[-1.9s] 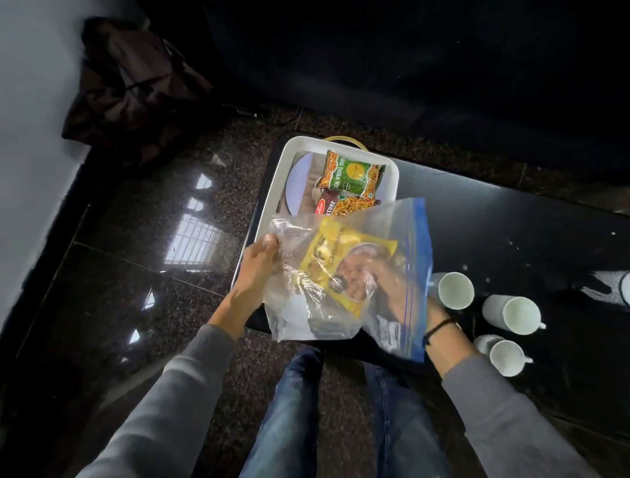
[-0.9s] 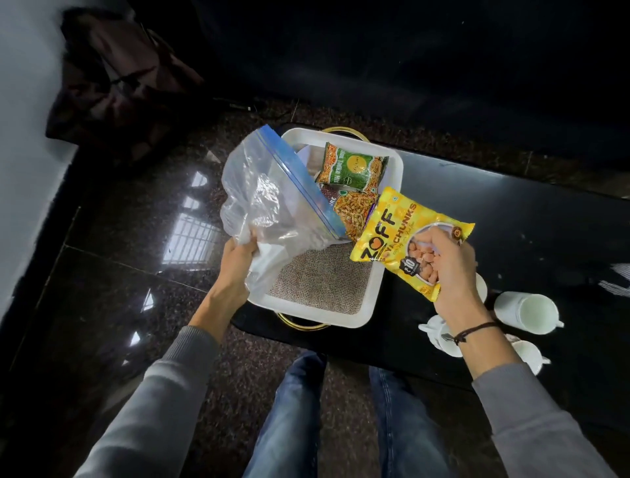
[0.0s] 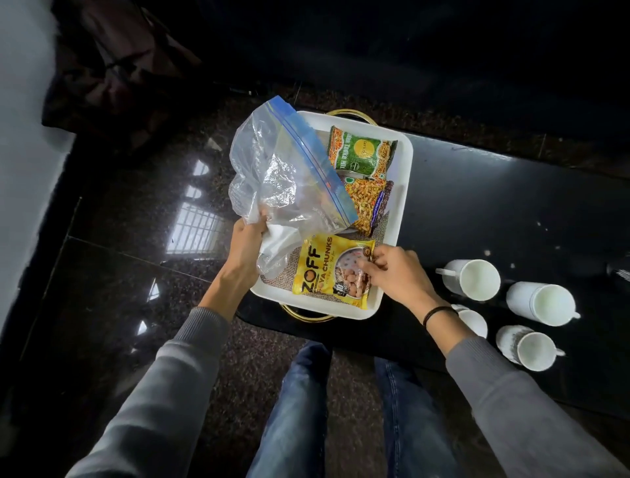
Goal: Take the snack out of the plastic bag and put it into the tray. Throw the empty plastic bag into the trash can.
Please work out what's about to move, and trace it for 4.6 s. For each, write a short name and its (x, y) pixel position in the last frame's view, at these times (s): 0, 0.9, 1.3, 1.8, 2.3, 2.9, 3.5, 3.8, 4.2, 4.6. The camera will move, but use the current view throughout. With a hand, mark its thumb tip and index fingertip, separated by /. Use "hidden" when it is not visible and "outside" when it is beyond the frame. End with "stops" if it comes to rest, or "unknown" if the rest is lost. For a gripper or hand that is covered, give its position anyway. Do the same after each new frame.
clear zip bag with blue seal: (285, 182) (361, 217) (392, 240) (534, 245) outside outside outside outside outside outside
left hand: (268, 224)/(274, 225) (352, 221)/(354, 221) (394, 231)/(393, 159) (496, 199)/(498, 188) outside outside outside outside outside outside
right hand: (359, 262)/(369, 259) (367, 209)/(388, 170) (410, 235)/(396, 213) (597, 239)/(563, 213) outside outside outside outside outside outside

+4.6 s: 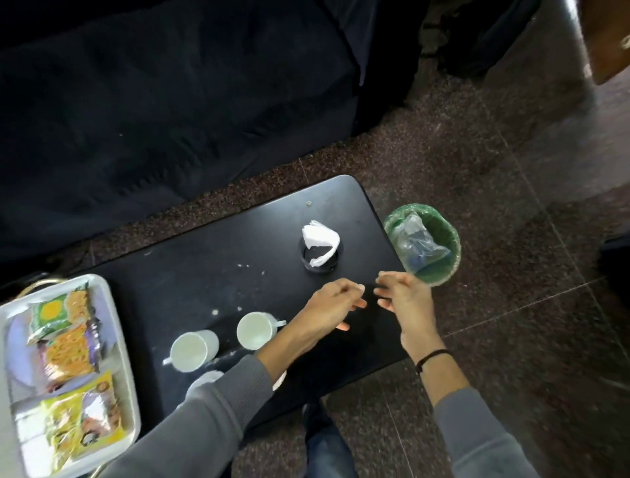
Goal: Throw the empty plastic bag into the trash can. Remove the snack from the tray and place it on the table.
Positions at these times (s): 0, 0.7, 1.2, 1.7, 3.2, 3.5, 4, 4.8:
maroon Mixture snack packet: (69, 355) (69, 355) (85, 345) (56, 355) (149, 291) stops
green snack packet: (59, 313) (59, 313) (59, 313) (59, 313) (59, 313) (59, 313) (57, 313) (81, 300)
left hand: (359, 284)/(366, 288) (78, 389)/(96, 382) (47, 366)/(43, 371) (19, 376)/(14, 358) (124, 301)/(120, 284) (85, 317)/(88, 310) (41, 311)/(55, 320) (77, 310)/(64, 301)
right hand: (381, 277)/(379, 276) (99, 373)/(98, 376) (76, 355)/(95, 343) (50, 382)/(76, 344) (146, 291)/(166, 279) (106, 294)/(117, 286) (61, 311)/(66, 297) (78, 315)/(80, 295)

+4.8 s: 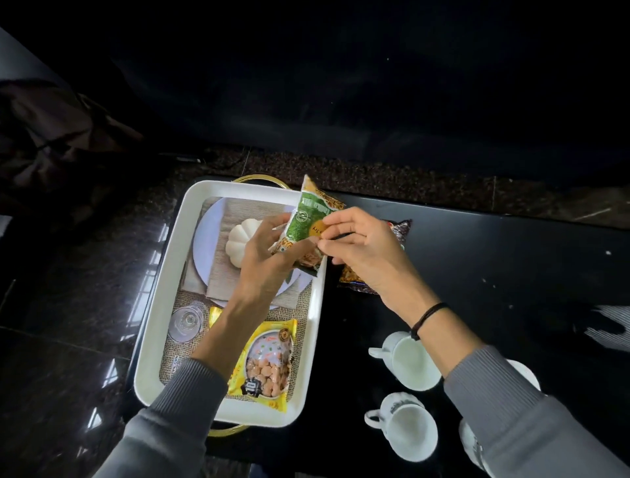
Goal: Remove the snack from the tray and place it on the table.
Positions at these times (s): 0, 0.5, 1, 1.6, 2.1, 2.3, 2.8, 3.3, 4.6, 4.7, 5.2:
yellow Zoff soya chunks packet: (256, 360) (256, 360) (256, 360) (256, 360) (256, 360) (256, 360) (244, 360) (242, 331) (505, 279) (505, 281) (509, 275)
green snack packet: (310, 225) (397, 242) (457, 261) (432, 265) (433, 258) stops
left hand: (316, 239)/(299, 218) (390, 259)/(403, 219) (451, 245)/(432, 238) (385, 251)/(384, 245) (335, 257)/(332, 252) (270, 283)/(272, 278) (226, 326)/(210, 323) (219, 276)/(223, 287) (480, 241)/(474, 253) (488, 243)/(466, 241) (470, 254)/(465, 234)
right hand: (316, 245)/(323, 222) (391, 273)/(406, 220) (466, 262)/(450, 265) (445, 262)/(446, 266) (395, 260)/(410, 253) (316, 283)/(326, 281) (248, 340)/(262, 314) (246, 323)/(255, 314) (547, 256)/(509, 268) (551, 261)/(519, 273) (541, 274)/(547, 267)

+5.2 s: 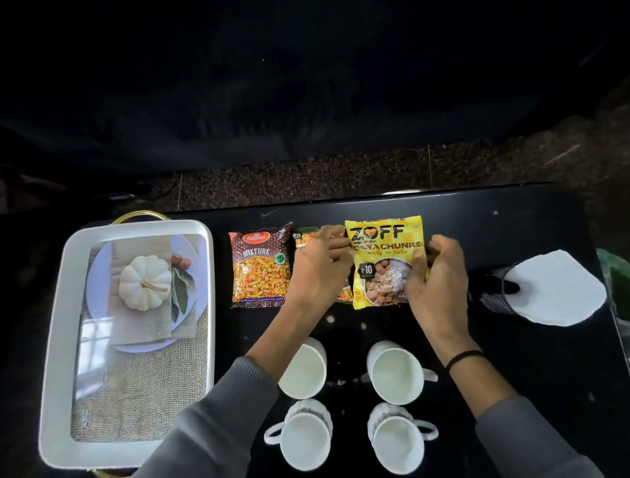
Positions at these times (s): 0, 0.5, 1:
left hand: (343, 249)/(341, 228) (339, 270)/(335, 255) (338, 266)/(338, 267)
right hand: (420, 252)/(429, 243) (362, 282)/(377, 270) (361, 280)/(371, 274)

